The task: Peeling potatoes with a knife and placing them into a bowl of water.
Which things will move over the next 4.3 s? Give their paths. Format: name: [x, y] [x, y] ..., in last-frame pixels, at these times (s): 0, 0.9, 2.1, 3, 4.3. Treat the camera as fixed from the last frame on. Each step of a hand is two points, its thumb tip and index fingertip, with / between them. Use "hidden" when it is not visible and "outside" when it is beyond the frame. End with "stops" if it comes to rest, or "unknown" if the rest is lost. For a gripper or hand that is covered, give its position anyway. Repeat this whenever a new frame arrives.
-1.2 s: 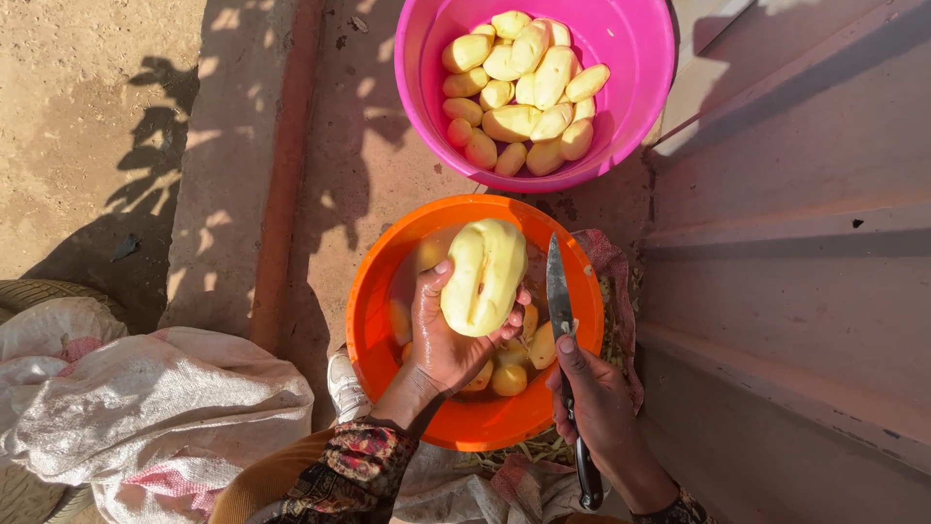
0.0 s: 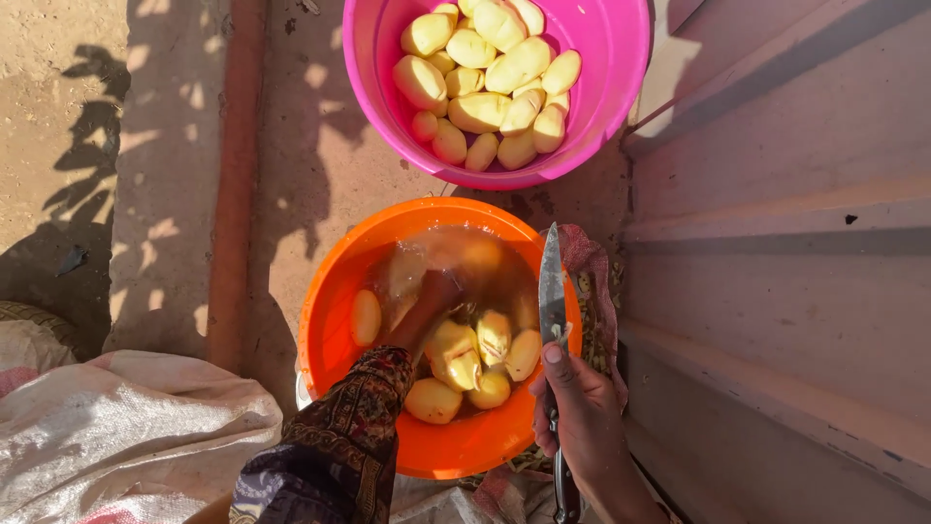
black-handled kitchen knife: [556, 357] [549, 358] [539, 366] [541, 368] [555, 362]
smooth oval peeled potato: hidden [510, 376] [483, 356] [463, 331] [485, 67]
left hand: [501, 251]/[494, 236] [504, 346]/[534, 381] [467, 310]/[492, 326] [443, 294]/[484, 327] [446, 285]/[477, 288]
right hand: [559, 345]/[538, 387] [531, 385]/[539, 392] [531, 378]/[538, 413] [526, 380]/[537, 411] [540, 366]/[533, 384]

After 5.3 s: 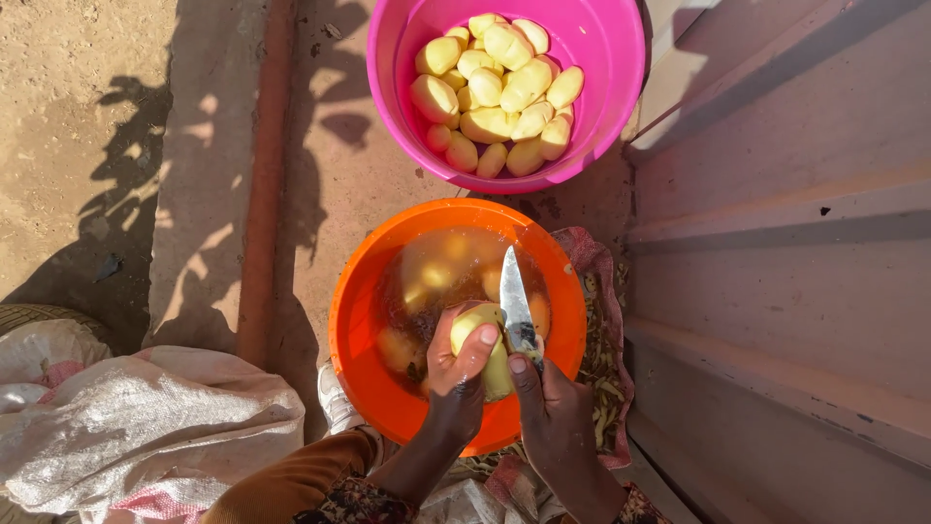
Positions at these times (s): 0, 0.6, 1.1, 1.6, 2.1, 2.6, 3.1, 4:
black-handled kitchen knife: [528, 357] [551, 357] [559, 331] [520, 349] [507, 362] [500, 364] [538, 359] [500, 371]
large cracked peeled potato with dark spots: [483, 346] [488, 338] [492, 362] [463, 337] [453, 346] [457, 355] [464, 341] [461, 351]
left hand: [492, 328]/[496, 309] [465, 300]/[478, 285] [465, 310]/[485, 305] [454, 300]/[460, 295] [443, 313]/[454, 301] [444, 317]/[453, 311] [440, 305]/[449, 295] [444, 315]/[438, 321]
right hand: [516, 368]/[533, 408] [551, 336]/[541, 394] [546, 335]/[528, 335] [507, 363]/[509, 376] [494, 382]/[499, 402] [490, 384]/[505, 415] [520, 364]/[523, 386] [487, 378]/[500, 418]

